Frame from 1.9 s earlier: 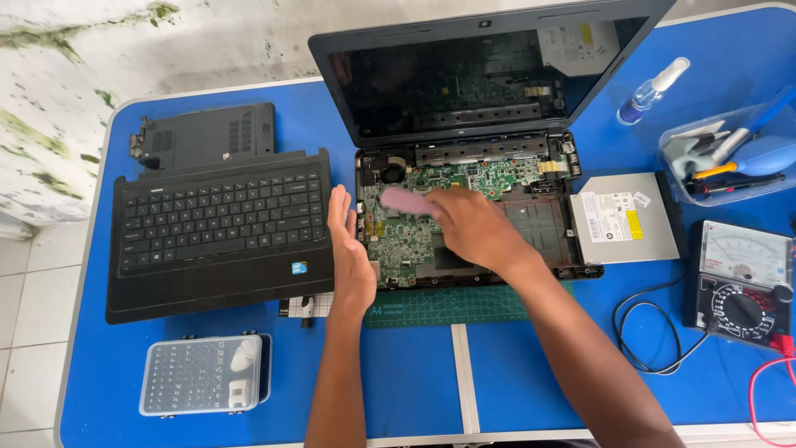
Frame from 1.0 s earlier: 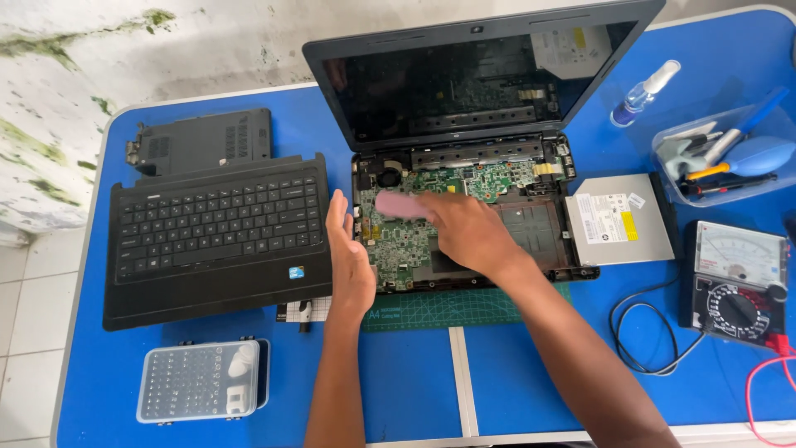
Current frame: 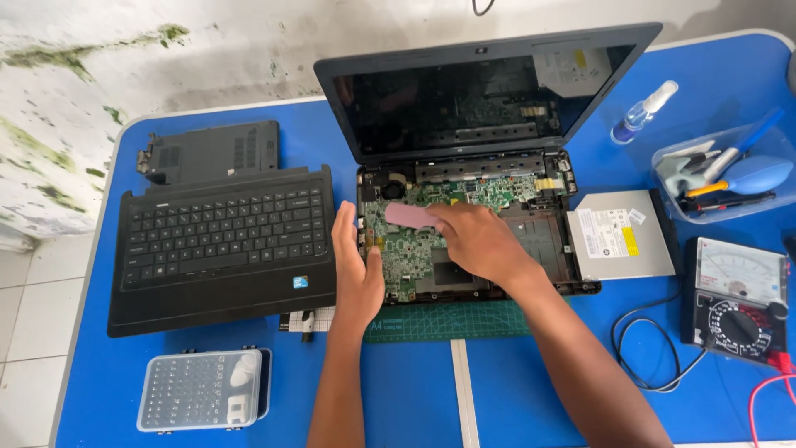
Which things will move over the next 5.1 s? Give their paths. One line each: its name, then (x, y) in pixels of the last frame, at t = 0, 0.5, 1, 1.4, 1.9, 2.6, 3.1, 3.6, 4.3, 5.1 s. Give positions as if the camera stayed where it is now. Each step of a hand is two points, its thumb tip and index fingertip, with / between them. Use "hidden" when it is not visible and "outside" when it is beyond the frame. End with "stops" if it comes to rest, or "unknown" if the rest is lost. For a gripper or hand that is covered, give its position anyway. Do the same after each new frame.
pink cleaning brush: (413, 217) (419, 209) (419, 216) (420, 225) (436, 210) (430, 238) (439, 214) (445, 213) (440, 217) (437, 228)
left hand: (372, 244)/(351, 205) (382, 252)/(388, 247) (381, 250)/(384, 252) (384, 249)/(385, 247) (392, 248)/(393, 236) stops
right hand: (441, 220)/(426, 214) (445, 214)/(431, 207) (446, 229)/(430, 226) (453, 226)/(432, 222) (466, 215)/(450, 209) (461, 233)/(446, 229) (468, 218)/(452, 214) (477, 211)/(460, 210) (473, 220)/(455, 220) (470, 226)/(452, 220)

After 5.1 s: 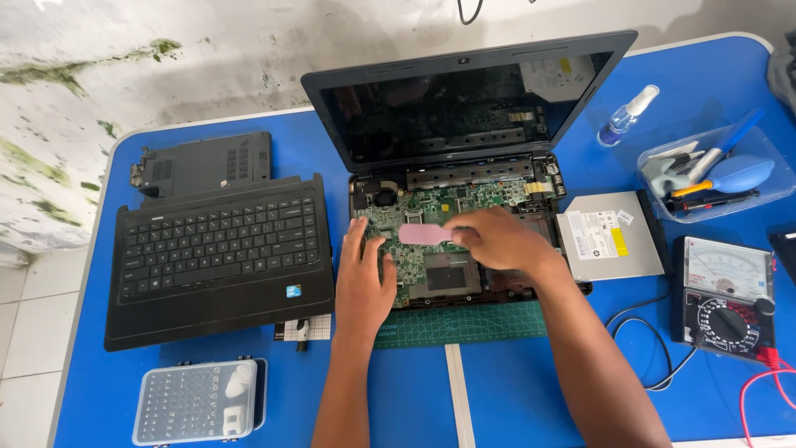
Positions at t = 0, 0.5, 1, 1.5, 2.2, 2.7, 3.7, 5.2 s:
pink cleaning brush: (428, 234) (402, 221) (408, 203) (411, 205) (418, 209) (403, 199) (411, 184) (403, 192)
right hand: (460, 231)/(442, 226) (433, 230)/(425, 227) (434, 222)/(429, 216) (438, 226)/(428, 219) (448, 230)/(439, 225) (441, 232)/(419, 203) (450, 220)/(428, 193) (443, 219)/(420, 200)

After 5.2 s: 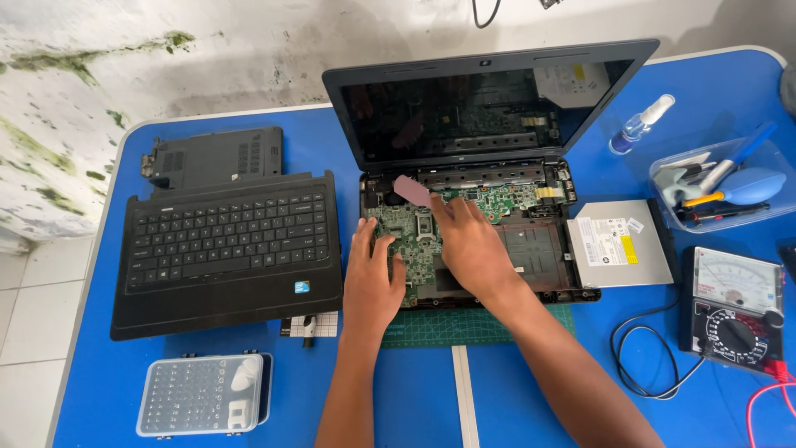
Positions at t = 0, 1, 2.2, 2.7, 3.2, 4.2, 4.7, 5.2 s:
pink cleaning brush: (415, 193) (428, 177) (428, 182) (401, 196) (389, 200) (385, 196) (387, 204) (383, 218)
left hand: (395, 254)/(394, 239) (399, 255)/(397, 235) (399, 256)/(389, 230) (402, 258)/(391, 232) (401, 259)/(392, 233) (406, 258)/(393, 231) (404, 252)/(354, 213) (398, 248)/(343, 218)
right hand: (455, 221)/(433, 202) (460, 211)/(445, 187) (460, 213)/(443, 190) (436, 224)/(419, 207) (425, 229)/(404, 208) (427, 223)/(400, 202) (431, 222)/(402, 204) (430, 231)/(397, 216)

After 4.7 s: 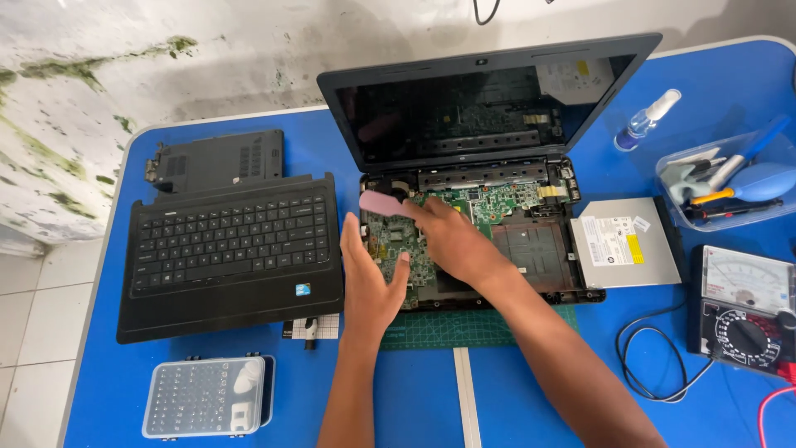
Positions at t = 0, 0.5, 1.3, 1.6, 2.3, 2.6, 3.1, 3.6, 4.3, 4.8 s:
pink cleaning brush: (386, 205) (382, 219) (405, 191) (422, 184) (418, 194) (451, 184) (455, 185) (445, 193) (455, 173) (464, 183)
left hand: (403, 253)/(352, 215) (396, 250)/(341, 220) (401, 251)/(359, 215) (401, 252)/(381, 219) (398, 253)/(387, 227) (398, 253)/(387, 227) (398, 253)/(387, 227) (398, 253)/(380, 221) (397, 255)/(384, 225) (400, 256)/(391, 233)
right hand: (431, 222)/(401, 204) (430, 231)/(397, 217) (442, 215)/(419, 200) (448, 205)/(426, 190) (451, 223)/(438, 198) (481, 223)/(476, 202) (472, 221)/(474, 203) (471, 229)/(471, 209) (477, 211)/(459, 185) (469, 225)/(467, 202)

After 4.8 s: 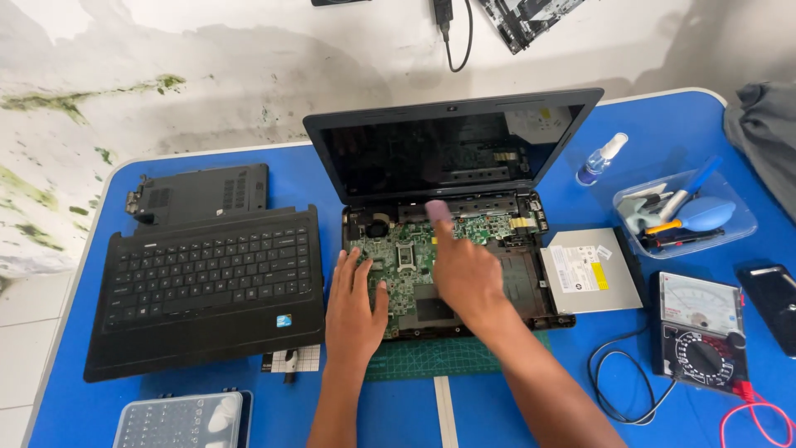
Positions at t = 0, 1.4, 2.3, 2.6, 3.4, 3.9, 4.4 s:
pink cleaning brush: (439, 215) (463, 208) (481, 212) (494, 211) (500, 211) (524, 207) (526, 212)
right hand: (445, 254)/(443, 233) (475, 250)/(475, 221) (485, 251)/(485, 218) (487, 245)/(491, 221) (501, 247)/(505, 233) (519, 241)/(540, 217) (514, 250)/(524, 229)

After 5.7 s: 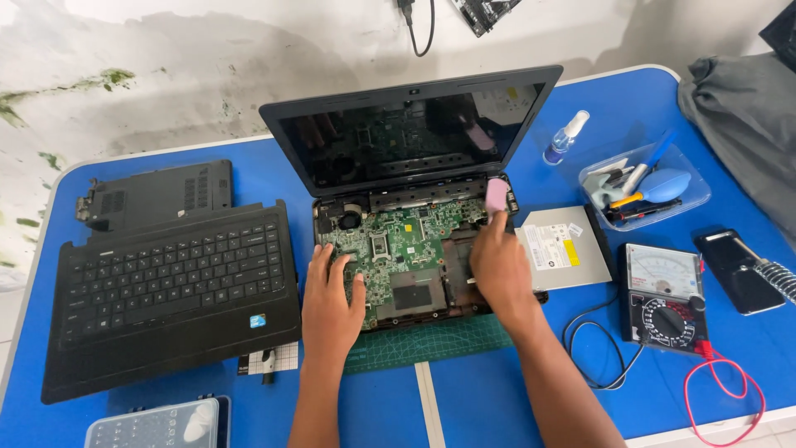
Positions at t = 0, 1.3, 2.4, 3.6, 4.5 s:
right hand: (484, 235)/(496, 219) (494, 230)/(502, 217) (489, 230)/(494, 218) (479, 234)/(478, 220) (492, 228)/(492, 215)

